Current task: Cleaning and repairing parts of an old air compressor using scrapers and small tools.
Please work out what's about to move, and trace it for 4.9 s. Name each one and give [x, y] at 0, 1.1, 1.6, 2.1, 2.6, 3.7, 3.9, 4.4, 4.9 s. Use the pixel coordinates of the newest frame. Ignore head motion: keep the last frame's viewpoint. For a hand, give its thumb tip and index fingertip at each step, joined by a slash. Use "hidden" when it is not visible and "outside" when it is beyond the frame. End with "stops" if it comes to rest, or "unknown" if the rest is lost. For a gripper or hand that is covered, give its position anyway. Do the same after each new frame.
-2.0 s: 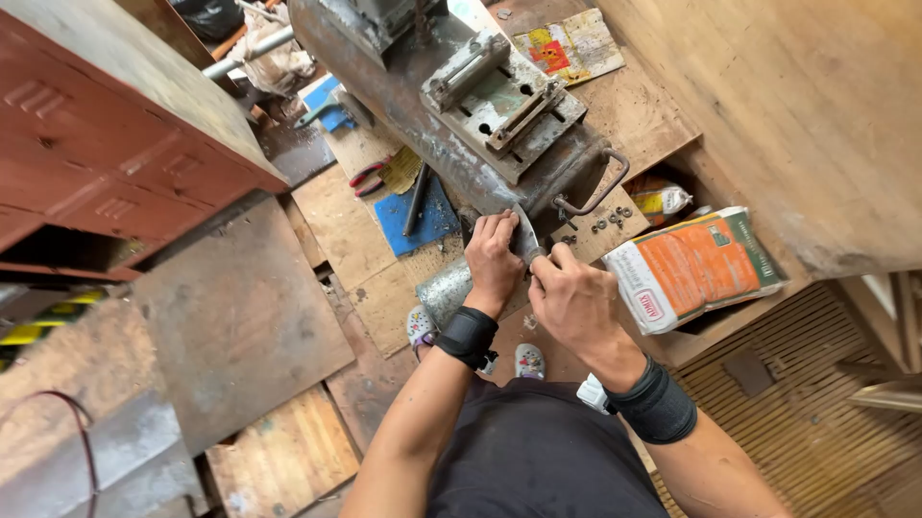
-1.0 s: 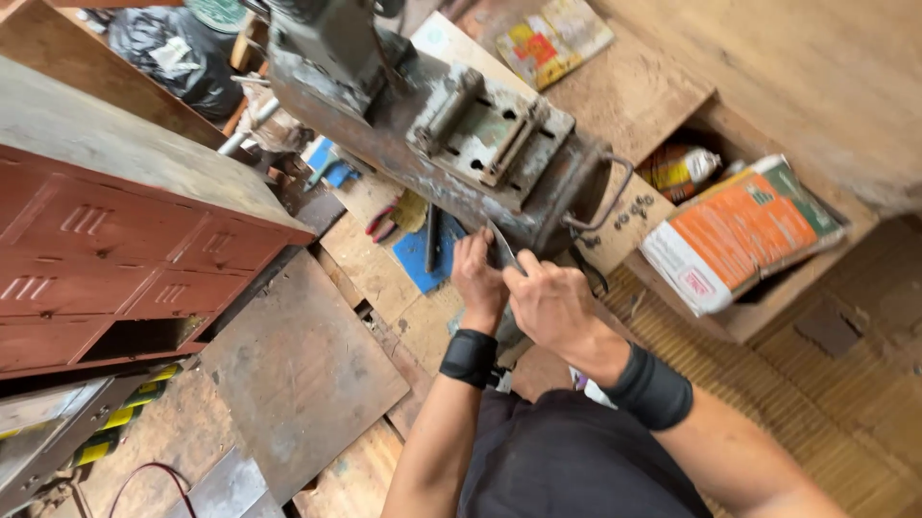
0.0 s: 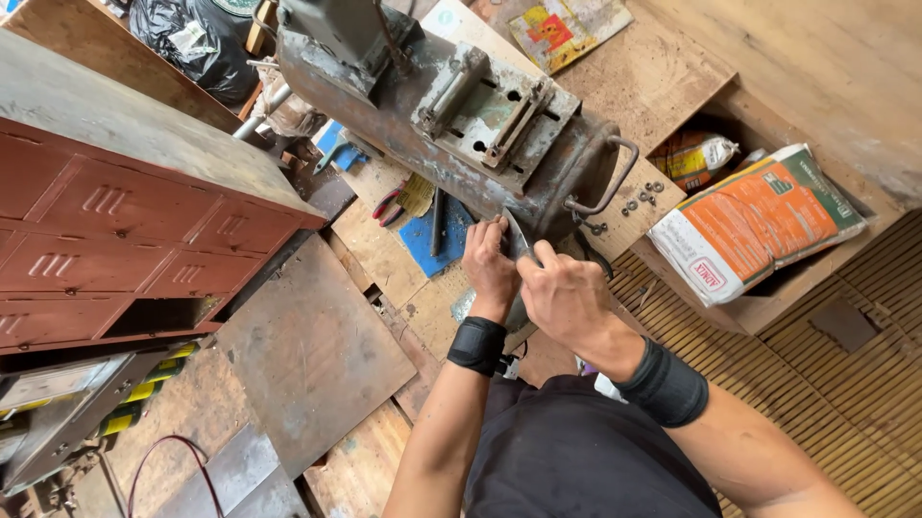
metal scraper with dark green handle: [523, 248] [521, 249] [517, 246] [518, 250] [520, 251] [547, 267] [549, 271] [541, 298] [534, 288]
left hand: [510, 235]/[504, 220] [509, 236]/[501, 216] [513, 238]/[503, 217] [527, 239]/[508, 220] [512, 242]/[502, 221] [534, 274]/[528, 244] [534, 277]/[527, 247] [528, 285]/[528, 269] [525, 284]/[503, 252]
right hand: [530, 277]/[536, 275] [532, 275]/[538, 278] [525, 280]/[530, 279] [523, 286]/[530, 286] [528, 279]/[537, 280] [555, 291]/[560, 281] [552, 295]/[559, 287] [550, 322]/[545, 295] [545, 313]/[542, 289]

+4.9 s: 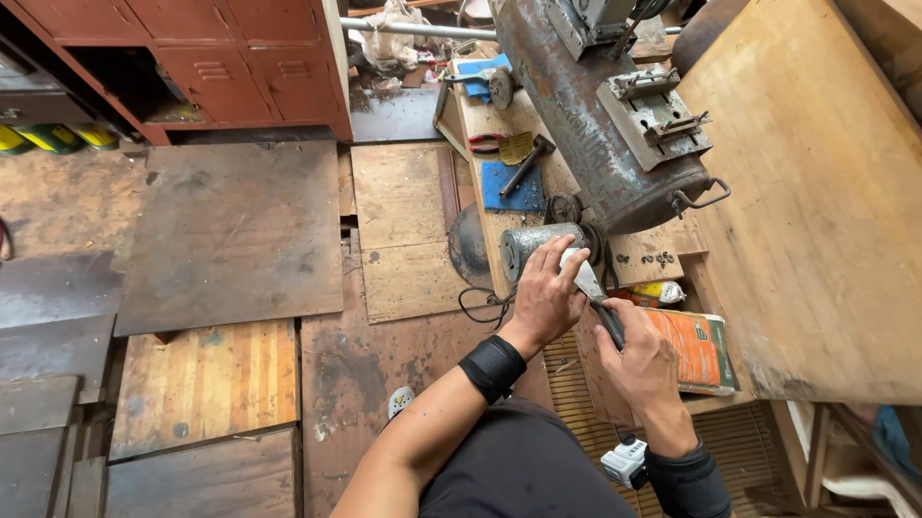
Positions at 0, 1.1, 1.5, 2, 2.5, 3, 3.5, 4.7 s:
metal scraper with dark green handle: [596, 298] [603, 290] [597, 282] [616, 299] [614, 302] [610, 308] [601, 276] [599, 291]
left hand: [579, 288]/[584, 250] [592, 292]/[583, 241] [585, 282]/[588, 238] [610, 283]/[620, 250] [608, 289]/[618, 254] [609, 297]/[617, 261] [588, 276]/[605, 233] [588, 290]/[601, 250]
right hand: [600, 327]/[607, 303] [612, 310]/[615, 293] [595, 316]/[613, 279] [607, 325]/[626, 297] [606, 325]/[626, 299] [601, 331]/[622, 305] [597, 299]/[613, 273] [596, 316]/[612, 289]

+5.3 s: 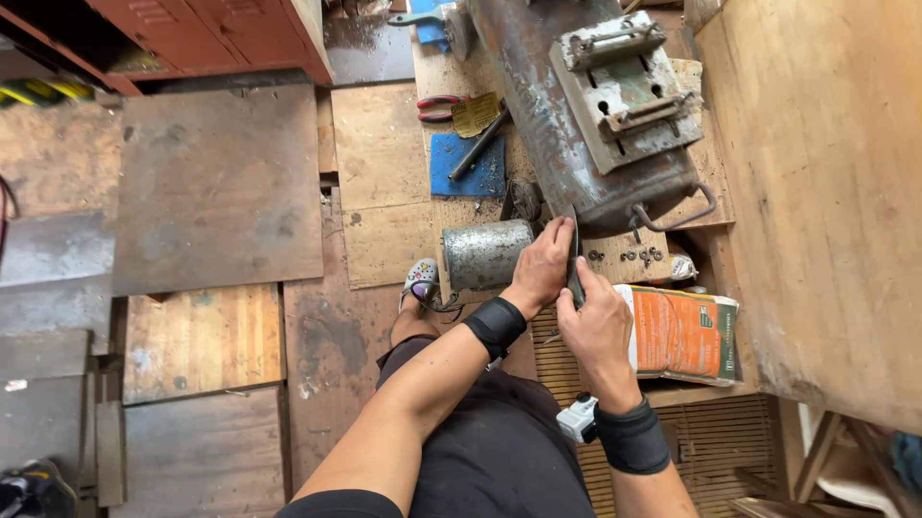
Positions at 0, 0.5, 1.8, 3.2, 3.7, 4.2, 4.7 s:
metal scraper with dark green handle: [573, 260] [587, 258] [591, 247] [583, 236] [583, 236] [586, 237] [591, 235]
left hand: [568, 254]/[567, 217] [583, 251]/[590, 213] [581, 243]/[598, 202] [579, 234]/[587, 197] [582, 231]/[591, 191] stops
right hand: [567, 289]/[582, 258] [576, 286]/[594, 256] [584, 277]/[601, 247] [570, 267]/[596, 231] [571, 265]/[595, 228] [573, 264]/[598, 231] [579, 265]/[602, 232]

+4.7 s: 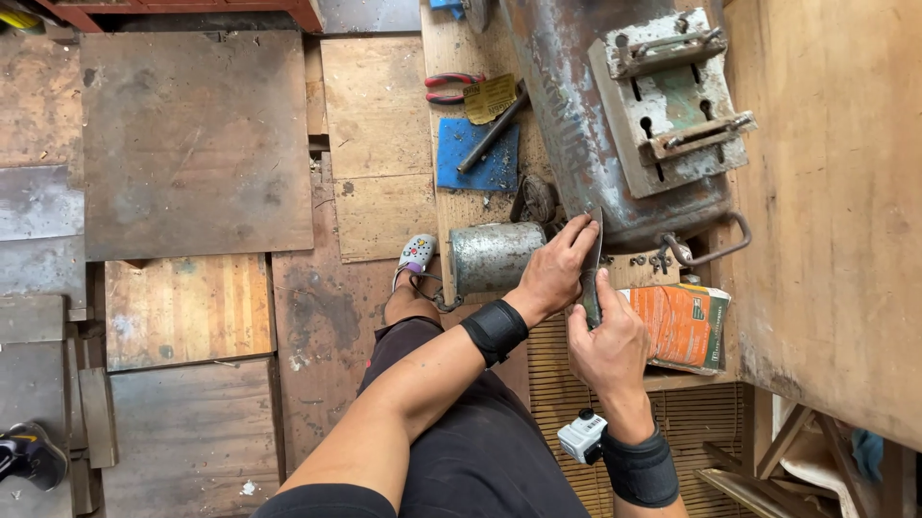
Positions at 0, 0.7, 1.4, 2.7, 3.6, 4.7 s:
metal scraper with dark green handle: [591, 269] [593, 265] [594, 268] [596, 262] [593, 251] [596, 233]
left hand: [582, 264]/[594, 222] [582, 256]/[596, 212] [599, 262]/[603, 220] [596, 256]/[605, 213] [589, 248]/[594, 204] [596, 228]/[599, 186]
right hand: [580, 306]/[602, 269] [583, 299]/[602, 260] [583, 300]/[604, 264] [584, 292]/[605, 259] [585, 279]/[601, 248] [588, 262]/[605, 231]

